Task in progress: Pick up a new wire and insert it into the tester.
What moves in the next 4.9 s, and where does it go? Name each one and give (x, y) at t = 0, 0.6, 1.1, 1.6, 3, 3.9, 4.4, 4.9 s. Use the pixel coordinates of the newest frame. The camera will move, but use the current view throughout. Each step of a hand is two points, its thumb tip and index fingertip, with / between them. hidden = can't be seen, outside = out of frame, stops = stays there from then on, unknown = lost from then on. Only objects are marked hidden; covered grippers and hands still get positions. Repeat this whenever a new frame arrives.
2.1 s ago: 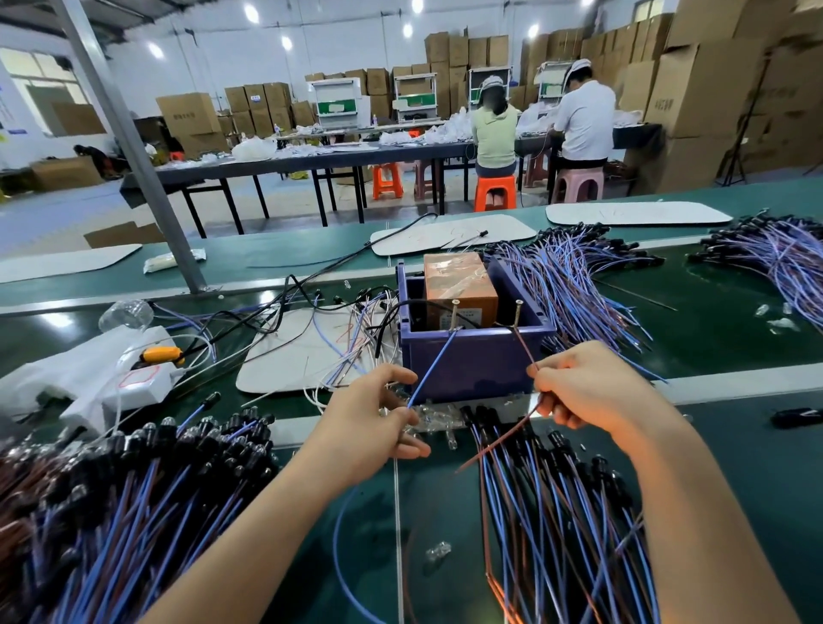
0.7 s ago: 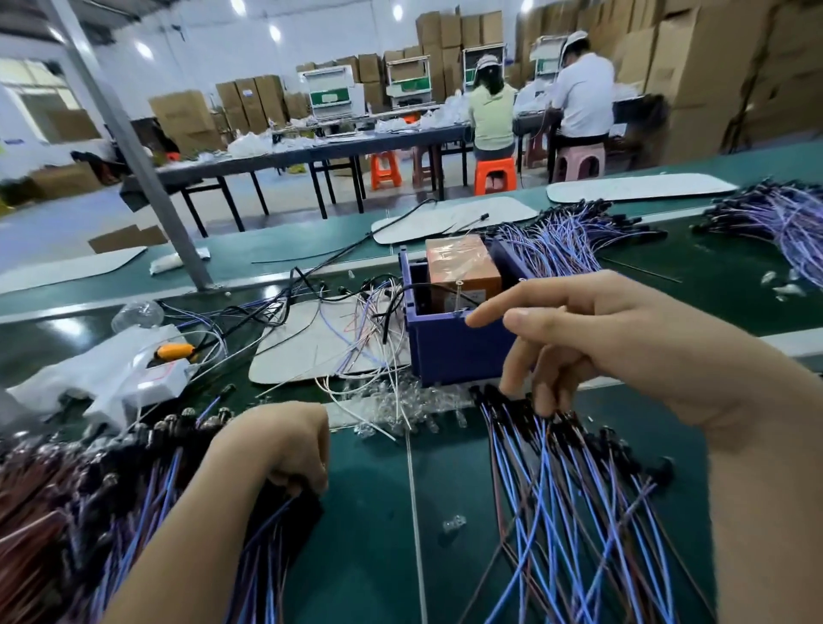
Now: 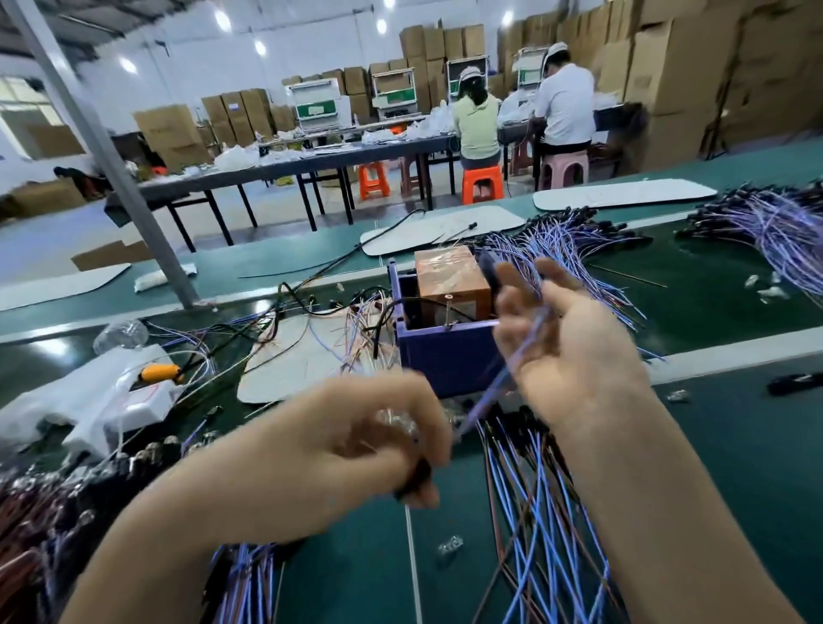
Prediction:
blue and brown wire with bulb socket: (482, 405) (421, 377) (459, 439) (477, 463) (531, 491) (539, 511) (516, 546) (480, 561)
left hand: (412, 454)/(441, 458) (392, 353)/(416, 331) (445, 367)/(450, 373) (443, 395)/(468, 397) (411, 388)/(425, 346) (419, 386)/(435, 350) (424, 398)/(391, 446) (304, 480)/(304, 461)
right hand: (530, 283)/(527, 256) (379, 314)/(377, 264) (421, 340)/(402, 317) (427, 343)/(419, 345) (544, 352)/(528, 361) (536, 342)/(518, 342) (496, 458)/(518, 456) (508, 401)/(511, 392)

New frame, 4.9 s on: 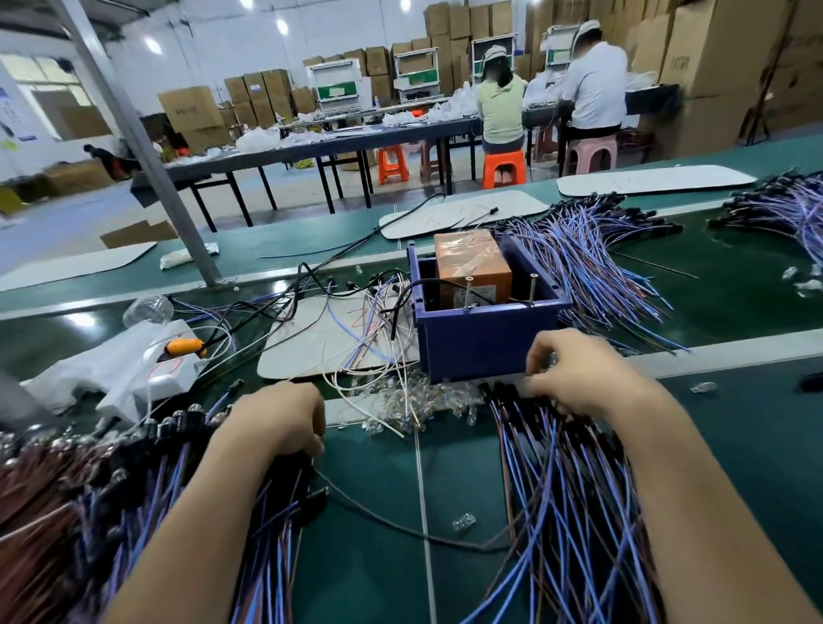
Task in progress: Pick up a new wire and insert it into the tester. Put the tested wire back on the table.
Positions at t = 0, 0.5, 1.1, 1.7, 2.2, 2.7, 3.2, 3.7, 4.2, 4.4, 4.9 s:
blue and brown wire with bulb socket: hidden hidden hidden (275, 493) (328, 454) (385, 443) (492, 337) (474, 412) (460, 427) (551, 438) (585, 486)
left hand: (321, 453)/(322, 435) (301, 436)/(323, 433) (343, 490)/(338, 461) (329, 410)/(351, 364) (392, 331)/(397, 274) (291, 425)/(318, 420) (431, 296)/(492, 325) (439, 303)/(471, 308) (452, 335)/(471, 341) (413, 363)/(445, 332) (392, 389)/(430, 366)
right hand: (526, 385)/(529, 376) (515, 352)/(515, 352) (494, 348)/(488, 353) (472, 335)/(465, 350) (380, 321)/(339, 368) (458, 286)/(434, 339) (610, 365)/(552, 365) (468, 407)/(482, 423) (463, 315)/(465, 304) (532, 320)/(516, 315) (570, 330)/(553, 338)

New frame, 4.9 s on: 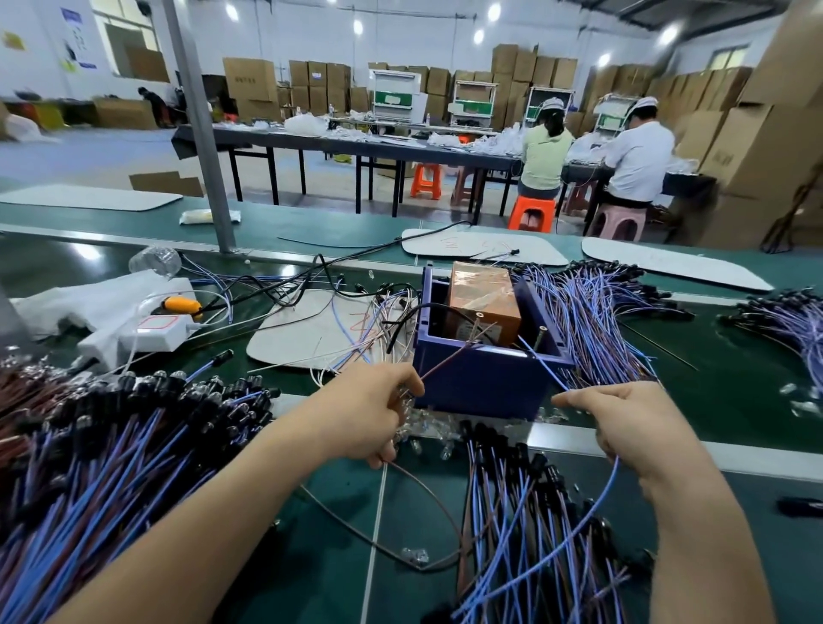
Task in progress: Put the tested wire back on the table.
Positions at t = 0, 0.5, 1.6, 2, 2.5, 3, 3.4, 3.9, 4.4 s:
blue and brown wire with bulb socket: (547, 556) (558, 567) (577, 575) (578, 578) (584, 572) (576, 565) (571, 566) (574, 572) (570, 563)
left hand: (378, 405)/(421, 391) (383, 419)/(417, 412) (395, 448)/(414, 438) (399, 447)/(416, 438) (421, 422)/(421, 424) (416, 396)/(439, 379) (418, 372)/(397, 385) (410, 363)/(420, 364) (403, 340)/(413, 339)
right hand: (567, 393)/(548, 396) (584, 425)/(572, 438) (593, 433)/(575, 450) (597, 433)/(576, 447) (603, 412)/(579, 422) (622, 399)/(590, 371) (583, 346)/(573, 374) (577, 357)/(562, 374) (578, 359)/(563, 372)

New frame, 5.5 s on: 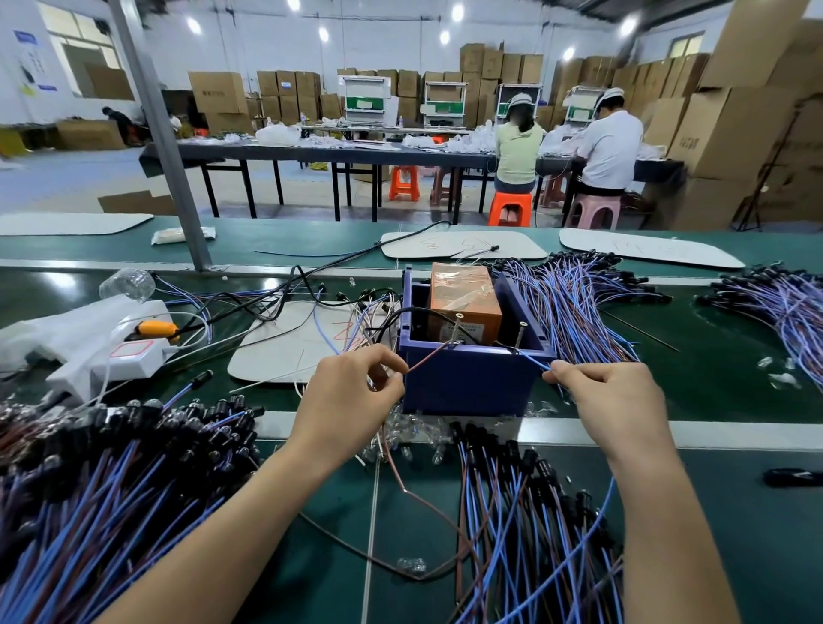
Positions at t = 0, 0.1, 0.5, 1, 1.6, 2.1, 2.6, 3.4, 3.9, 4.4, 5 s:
blue and brown wire with bulb socket: (566, 560) (567, 561) (568, 560) (565, 553) (563, 572) (558, 517) (540, 515) (539, 533) (527, 545) stops
left hand: (397, 373)/(409, 372) (397, 375)/(409, 375) (404, 375)/(417, 375) (405, 377)/(416, 376) (410, 371)/(421, 371) (393, 275)/(409, 250) (395, 270)/(422, 205) (439, 331)/(448, 335) (439, 341)/(448, 341) stops
right hand: (550, 357)/(539, 376) (550, 357)/(541, 376) (552, 356)/(540, 373) (559, 350)/(546, 366) (567, 341)/(551, 365) outside (648, 339)/(630, 326) (539, 344)/(535, 352) stops

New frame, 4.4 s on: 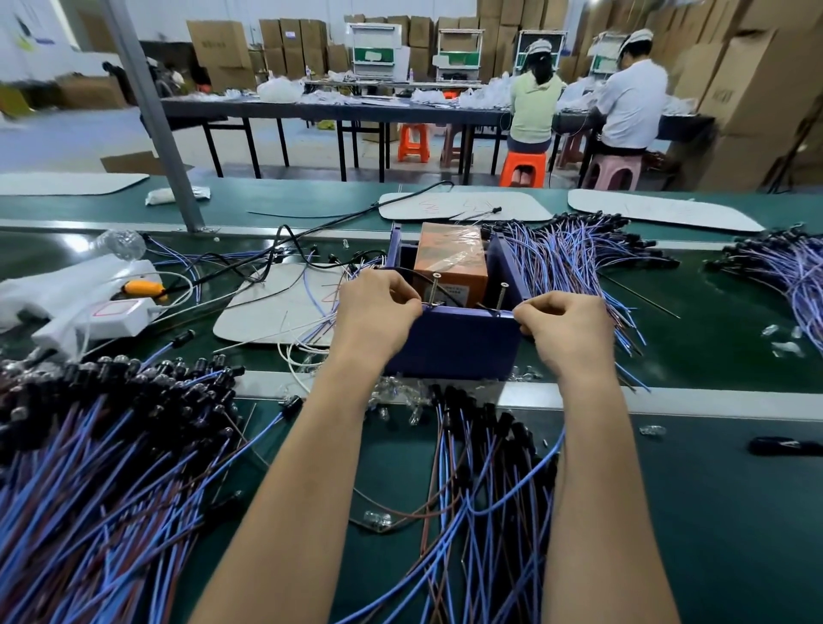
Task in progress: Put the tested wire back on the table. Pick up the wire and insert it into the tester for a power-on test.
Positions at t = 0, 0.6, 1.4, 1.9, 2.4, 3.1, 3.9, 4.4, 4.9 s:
blue and brown wire with bulb socket: (495, 506) (493, 508) (493, 507) (492, 507) (501, 518) (444, 520) (420, 566) (452, 601) hidden
left hand: (414, 299)/(422, 303) (419, 300)/(422, 303) (421, 301)/(426, 302) (424, 300)/(429, 302) (402, 256)/(404, 261) (461, 498)/(458, 461) (373, 532)/(357, 493) outside (276, 557)/(277, 504)
right hand: (519, 311)/(516, 315) (520, 310)/(515, 314) (514, 313)/(513, 317) (514, 311)/(509, 314) (534, 283)/(531, 290) (514, 262)/(493, 325) (441, 382)/(438, 404) (440, 383)/(436, 409) (490, 327)/(474, 353)

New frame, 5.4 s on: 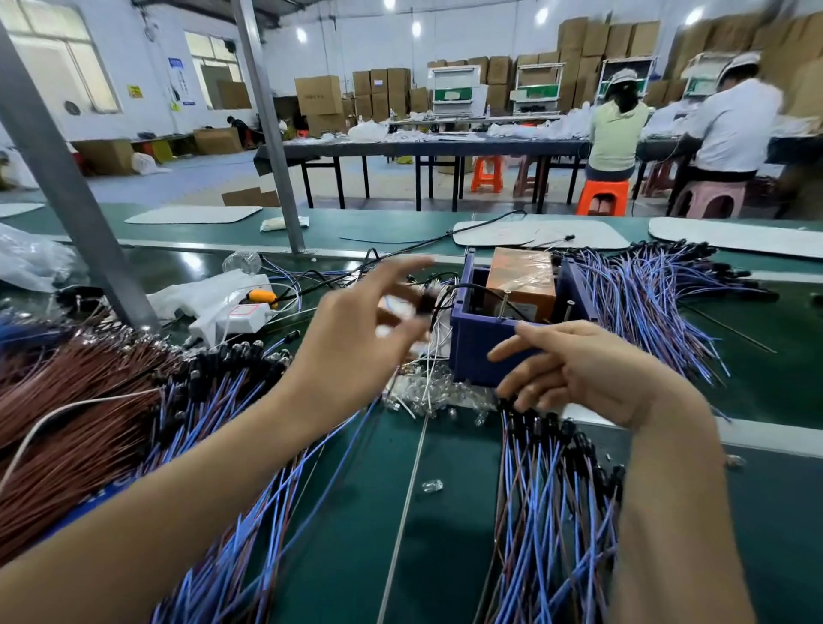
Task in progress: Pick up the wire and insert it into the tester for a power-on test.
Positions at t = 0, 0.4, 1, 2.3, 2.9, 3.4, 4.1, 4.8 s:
blue and brown wire with bulb socket: (360, 425) (580, 304) (487, 374) (550, 372) (549, 462) (557, 482) (552, 483) (511, 486)
left hand: (432, 319)/(447, 261) (640, 430)/(674, 408) (476, 268)/(498, 263) (497, 301)/(514, 286) (484, 318)/(503, 313) (476, 334)/(484, 334) (481, 332)/(487, 324) (485, 382)/(483, 403)
right hand: (511, 321)/(490, 359) (587, 245)/(572, 247) (460, 343)/(462, 373) (492, 308)/(485, 323) (581, 321)/(562, 311) (594, 354)/(579, 341) (596, 349)/(579, 340) (556, 300)/(532, 356)

